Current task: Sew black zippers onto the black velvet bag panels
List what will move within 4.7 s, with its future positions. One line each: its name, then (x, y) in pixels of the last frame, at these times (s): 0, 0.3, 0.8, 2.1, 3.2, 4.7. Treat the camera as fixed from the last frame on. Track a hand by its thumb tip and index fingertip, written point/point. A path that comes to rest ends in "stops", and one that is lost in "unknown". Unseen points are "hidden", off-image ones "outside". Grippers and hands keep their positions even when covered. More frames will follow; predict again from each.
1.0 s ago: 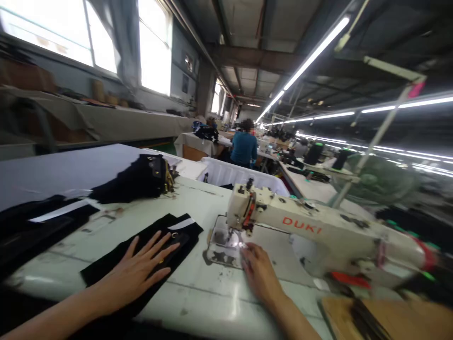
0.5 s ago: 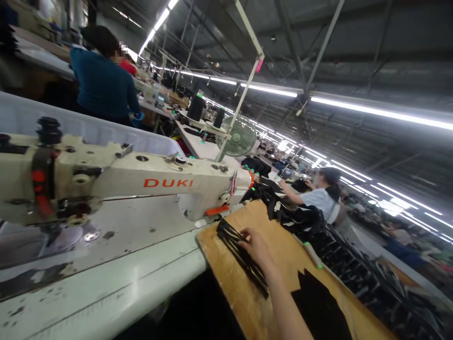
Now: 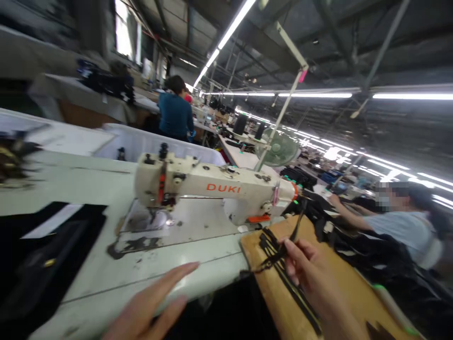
black velvet bag panel: (39, 264) (39, 264) (39, 264) (95, 261) (79, 265) (86, 272)
black zipper with gold teeth: (282, 251) (209, 279) (171, 265) (150, 258) stops
right hand: (283, 240)/(276, 245) (210, 261)/(212, 260) (175, 233)/(185, 245) (149, 251)/(147, 234) (151, 240)/(147, 225) (148, 244)/(149, 228)

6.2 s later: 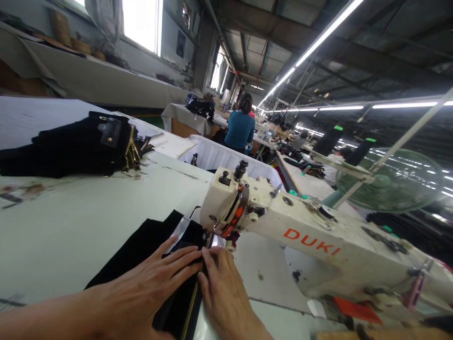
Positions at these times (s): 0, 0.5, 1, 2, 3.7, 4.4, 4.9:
black velvet bag panel: (147, 279) (148, 276) (138, 291) (128, 300) (151, 259) (173, 227) (172, 223)
black zipper with gold teeth: (195, 295) (197, 292) (196, 294) (198, 287) (205, 257) (208, 238) (207, 238)
left hand: outside/(206, 264) (170, 339)/(209, 261) (182, 329)/(202, 282) outside outside/(196, 297) (179, 288)/(208, 256) (185, 277)/(207, 250)
right hand: (202, 274)/(202, 249) (205, 271)/(203, 247) (193, 318)/(192, 289) outside (197, 292)/(191, 298) (207, 254)/(201, 252) (215, 248)/(216, 250)

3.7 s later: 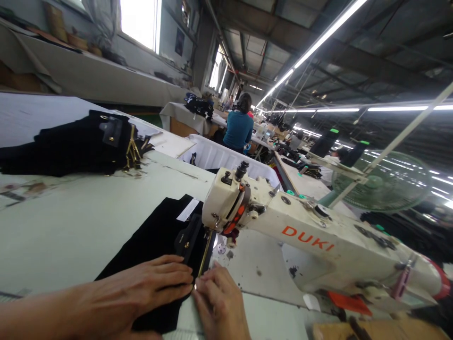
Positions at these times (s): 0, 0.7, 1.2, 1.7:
black velvet bag panel: (154, 255) (174, 225) (174, 221) (176, 220)
black zipper with gold teeth: (206, 253) (209, 236) (207, 235) hidden
left hand: (153, 332)/(199, 290) (181, 283)/(209, 252) (187, 273)/(208, 247) (186, 270)/(206, 247)
right hand: (199, 286)/(194, 292) (208, 251)/(202, 249) (215, 245)/(216, 247) (227, 242)/(223, 235)

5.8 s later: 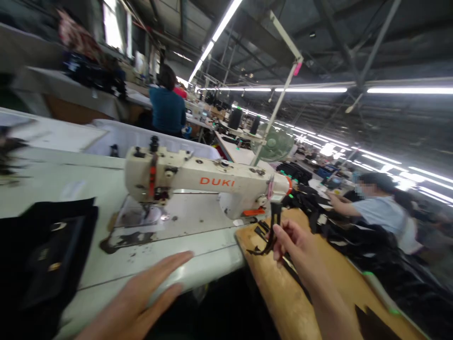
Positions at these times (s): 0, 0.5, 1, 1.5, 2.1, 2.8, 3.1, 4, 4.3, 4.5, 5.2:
black velvet bag panel: (39, 264) (39, 264) (39, 264) outside (22, 285) (85, 247) (82, 246) (68, 265) (72, 263) (73, 265) (67, 267)
black zipper with gold teeth: (273, 233) (169, 272) (144, 267) (157, 266) (146, 258) (142, 254) (140, 252) (142, 253) (142, 253) (142, 255) (144, 246)
left hand: (171, 286)/(184, 255) (167, 286)/(173, 304) (120, 302)/(134, 319) (79, 227)/(84, 220) (109, 217)/(106, 220) (130, 252)/(145, 228) (121, 259)/(144, 226) (135, 264)/(146, 224) (134, 266)/(146, 223) (135, 272)/(147, 224) (134, 273)/(147, 224)
right hand: (272, 224)/(273, 236) (188, 225)/(199, 232) (158, 219)/(169, 227) (152, 226)/(161, 219) (151, 238)/(142, 223) (150, 237)/(142, 228) (152, 238)/(143, 228) (149, 231)/(146, 220) (148, 231)/(146, 219) (148, 231)/(147, 219) (142, 295)/(151, 298)

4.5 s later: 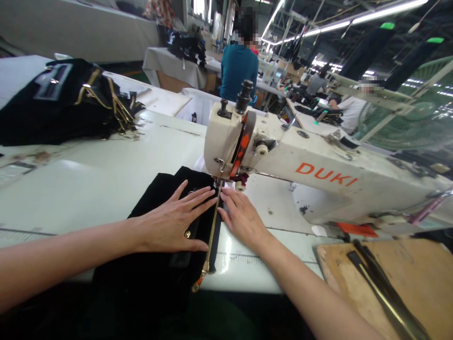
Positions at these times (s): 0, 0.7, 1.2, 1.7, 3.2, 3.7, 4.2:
black velvet bag panel: (161, 232) (159, 233) (159, 234) (168, 219) (157, 223) (152, 229) (156, 225)
black zipper with gold teeth: (213, 231) (215, 224) (213, 222) (213, 226) (215, 216) (213, 218) (215, 221)
left hand: (207, 249)/(218, 200) (207, 250)/(219, 201) (204, 252)/(219, 202) (199, 256)/(219, 200) (191, 249)/(210, 242) (165, 270)/(211, 250) (170, 267)/(209, 251)
right hand: (219, 208)/(218, 194) (215, 294)/(223, 298) (205, 278)/(204, 250) (222, 212)/(213, 197) unknown

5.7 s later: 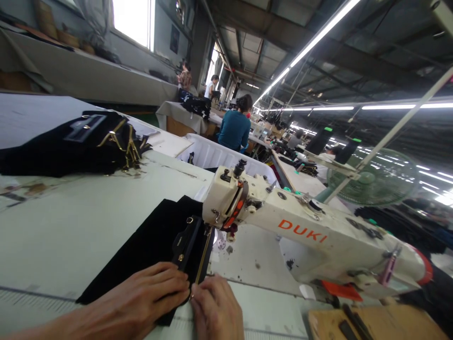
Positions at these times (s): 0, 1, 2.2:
black velvet bag panel: (156, 253) (166, 231) (171, 220)
black zipper with gold teeth: (205, 255) (208, 242) (205, 234)
left hand: (158, 307)/(199, 303) (175, 264)/(204, 263) (186, 253)/(206, 252)
right hand: (200, 290)/(190, 296) (207, 266)/(199, 259) (233, 231)/(228, 230)

